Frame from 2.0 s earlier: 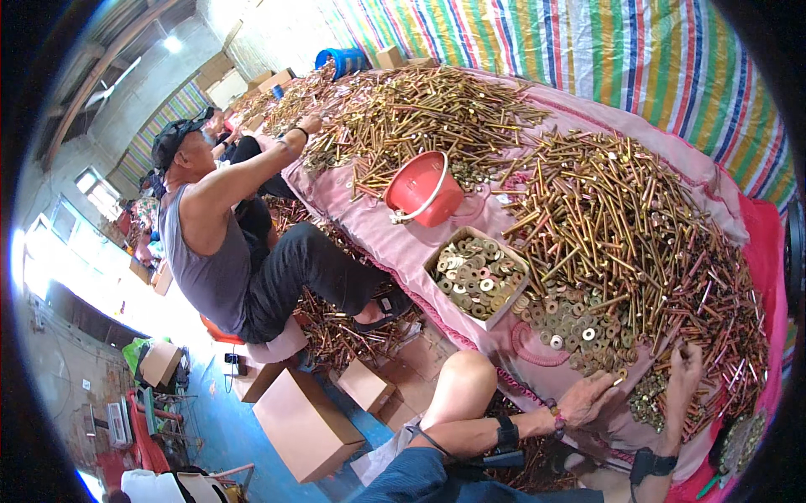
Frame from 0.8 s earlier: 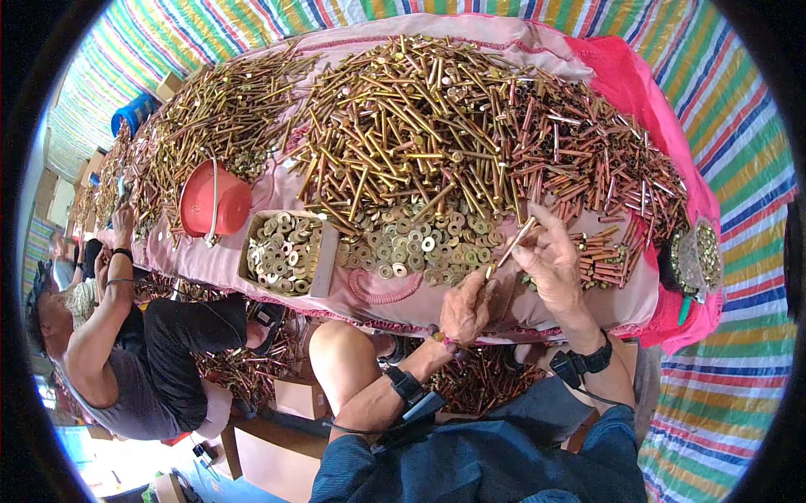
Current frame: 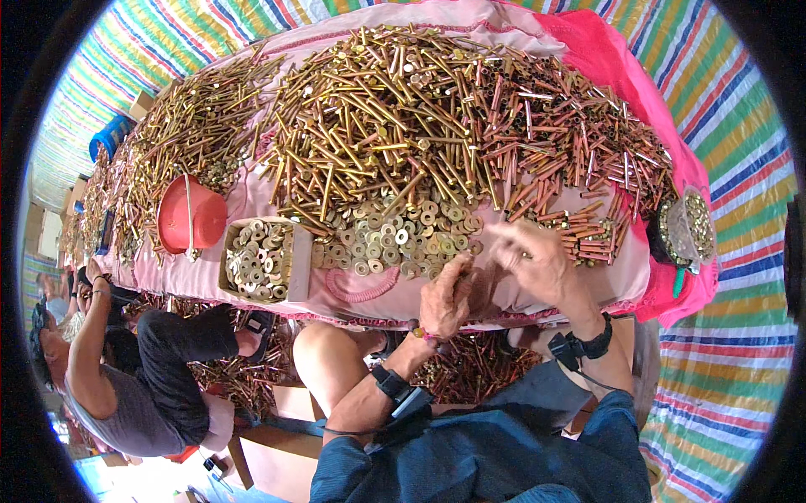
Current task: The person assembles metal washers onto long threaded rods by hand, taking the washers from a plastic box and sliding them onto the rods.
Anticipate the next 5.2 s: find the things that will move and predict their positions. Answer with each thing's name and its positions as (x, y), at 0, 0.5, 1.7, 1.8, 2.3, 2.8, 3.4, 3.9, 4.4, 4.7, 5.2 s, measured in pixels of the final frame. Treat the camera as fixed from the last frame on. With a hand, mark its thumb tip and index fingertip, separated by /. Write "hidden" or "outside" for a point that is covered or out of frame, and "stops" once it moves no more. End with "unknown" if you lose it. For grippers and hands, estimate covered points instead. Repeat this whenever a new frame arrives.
gold threaded bolt: (465, 262) (451, 267) (465, 271) (465, 271) (481, 273) (488, 261) (485, 264) (484, 265) (485, 262) (490, 247) (492, 256)
small metal nut: hidden hidden (473, 265) (471, 266) (487, 269) (484, 260) (486, 263) (481, 263) (483, 262) (485, 253) hidden
left hand: (470, 277)/(467, 258) (464, 271)/(460, 263) (467, 283)/(468, 268) (468, 283)/(469, 267) (476, 287)/(481, 258) (481, 287)/(487, 247) (483, 286)/(484, 255) (484, 283)/(485, 258) (486, 275)/(482, 252) (487, 268)/(484, 250) (479, 259)/(476, 247)
right hand: (496, 252)/(493, 236) (508, 257)/(510, 248) (481, 270)/(472, 255) (478, 270)/(470, 256) (482, 279)/(488, 262) (479, 274)/(492, 253) (488, 274)/(499, 261) (485, 275)/(494, 258) (487, 270)/(487, 253) (481, 263)/(491, 250) (500, 224)/(497, 216)

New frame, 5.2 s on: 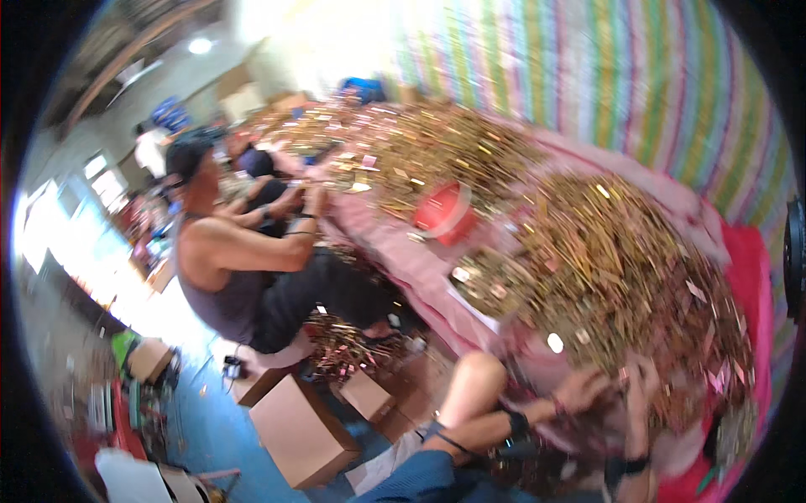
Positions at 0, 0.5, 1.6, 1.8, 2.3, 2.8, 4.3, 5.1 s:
flat metal washer: hidden hidden (608, 364) (604, 370) (604, 367) (591, 370) hidden hidden
copper-colored metal sleeve: hidden hidden hidden hidden hidden (655, 375) (655, 344) (629, 351)
left hand: (605, 380)/(605, 373) (595, 374)/(586, 379) (593, 370)/(594, 374) (594, 374)/(595, 375) (597, 378)/(597, 375) (592, 379)/(597, 350) (597, 378)/(601, 369) (596, 378)/(601, 371)
right hand: (632, 362)/(632, 357) (621, 368)/(619, 369) (609, 370)/(614, 366) (602, 374)/(612, 370) (609, 363)/(608, 365) (654, 373)/(654, 371) (651, 345)/(656, 336) (630, 354)/(649, 330)

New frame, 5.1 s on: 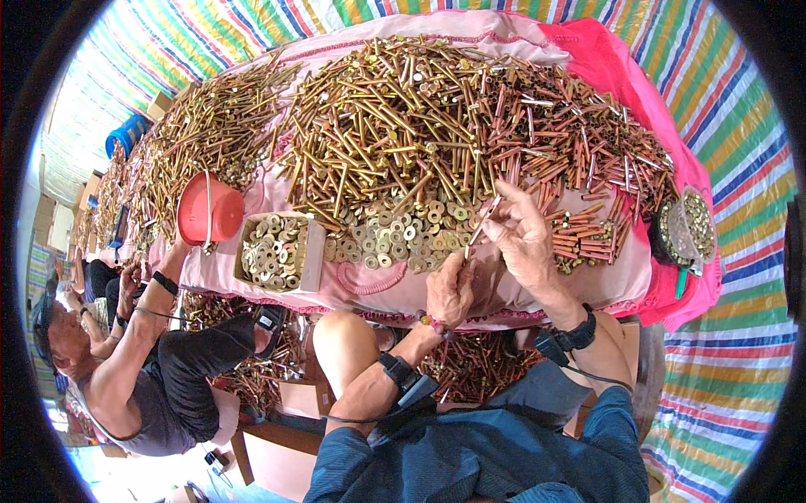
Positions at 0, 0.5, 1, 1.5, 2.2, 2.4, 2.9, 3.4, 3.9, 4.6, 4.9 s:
small metal nut: hidden hidden hidden hidden hidden hidden (511, 234) (470, 245) stops
right hand: (488, 224)/(499, 183) (471, 258)/(465, 237) (515, 233)/(520, 232) (508, 243)/(517, 240) (515, 230)/(518, 228) (518, 233)/(520, 231) (507, 235)/(513, 230) (475, 248)/(469, 238) (474, 249)/(462, 234) (481, 249)/(471, 238) (480, 251)/(472, 240)

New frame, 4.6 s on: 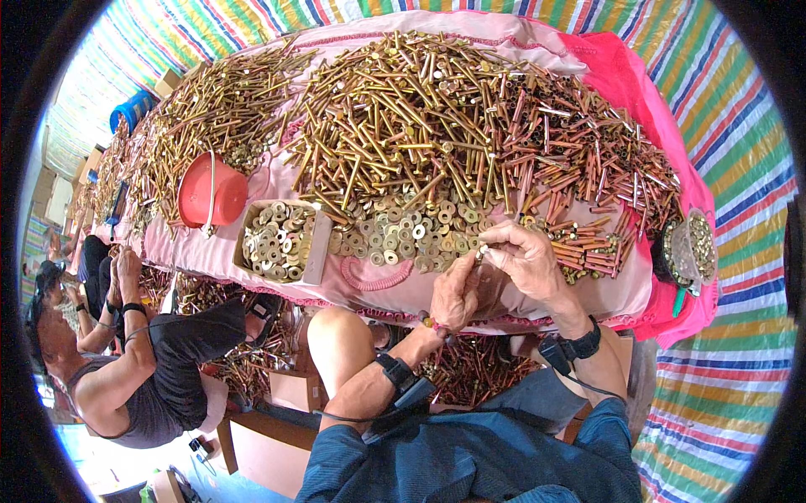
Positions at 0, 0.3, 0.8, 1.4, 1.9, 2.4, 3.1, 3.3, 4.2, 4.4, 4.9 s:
gold threaded bolt: (479, 258) (478, 259) (479, 262) (479, 257) (483, 262) (491, 256) (495, 247) (491, 243) (492, 236) stops
left hand: (477, 270)/(478, 253) (474, 274)/(478, 253) (473, 274)/(479, 255) (474, 278)/(480, 254) (477, 283)/(485, 256) (480, 282)/(485, 248) (487, 271)/(487, 241) (494, 264)/(491, 239) (495, 255)/(495, 232) (495, 255)/(496, 235) (496, 248)/(491, 234)
right hand: (490, 254)/(482, 242) (490, 255)/(482, 244) (487, 262)/(487, 249) (488, 261)/(488, 255) (488, 259)/(497, 250) (497, 259)/(498, 255) (497, 252)/(504, 249) (498, 246)/(500, 228) stops

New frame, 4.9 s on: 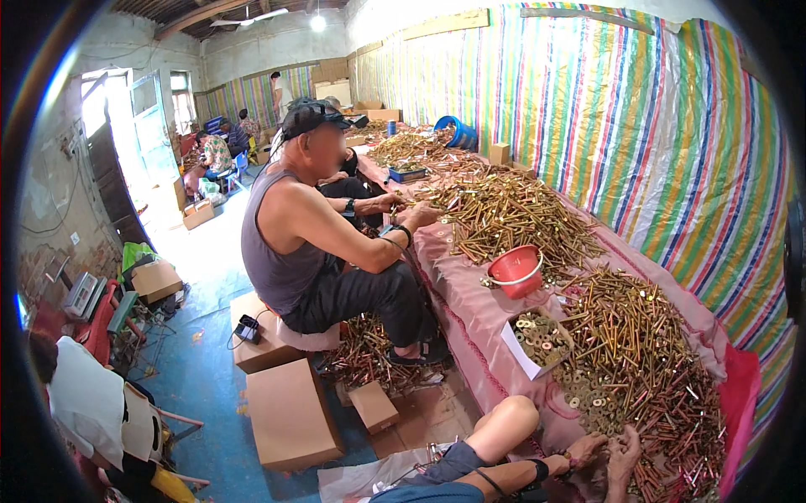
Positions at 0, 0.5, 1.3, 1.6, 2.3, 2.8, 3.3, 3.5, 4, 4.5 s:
gold threaded bolt: (606, 440) (602, 449) (538, 483) hidden hidden hidden hidden hidden hidden hidden
gold threaded bolt: hidden hidden hidden (627, 406) (623, 429) (608, 434) (593, 438) stops
left hand: (600, 452)/(605, 441) (597, 460)/(609, 446) (542, 490)/(543, 484) (536, 484)/(535, 478) (569, 457)/(563, 459) (585, 440)/(583, 447) (589, 445)/(590, 442) stops
right hand: (614, 437)/(620, 437) (611, 450)/(618, 441) (609, 441)/(608, 441) (621, 410)/(631, 405) (619, 430)/(624, 424) (609, 456)/(609, 453) (652, 450)/(652, 447) (644, 442)/(644, 435) (643, 429)/(643, 429) (606, 460)/(613, 450)

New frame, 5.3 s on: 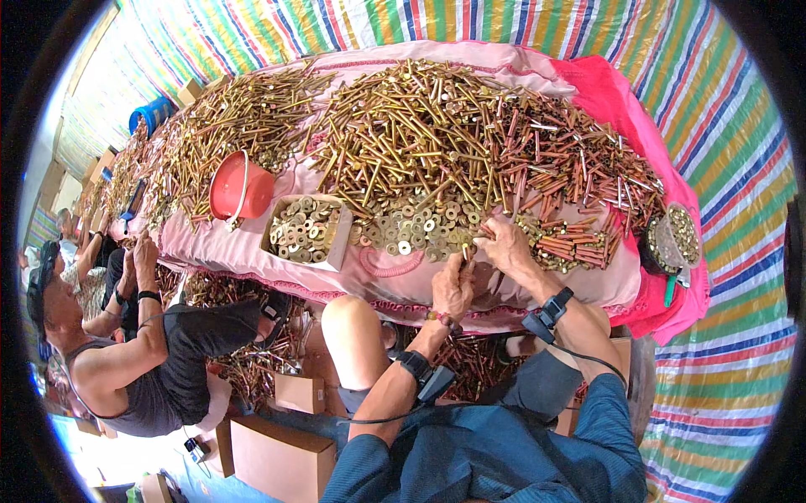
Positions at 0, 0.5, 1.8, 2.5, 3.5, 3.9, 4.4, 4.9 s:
gold threaded bolt: (466, 254) (468, 253) (472, 254) (475, 255) (456, 248) (474, 251) (477, 242) (484, 249)
left hand: (469, 263)/(469, 257) (469, 265)/(471, 258) (468, 266)/(471, 259) (471, 269)/(470, 258) (467, 258)/(463, 255) (477, 259)/(473, 255) (479, 256)/(477, 246) (483, 268)/(481, 245)
right hand: (478, 240)/(486, 231) (480, 233)/(486, 239) (493, 205)/(472, 209) (471, 232)/(476, 234) (512, 240)/(517, 243) (520, 243)/(521, 236) (488, 239)/(484, 233) (491, 246)/(483, 234)

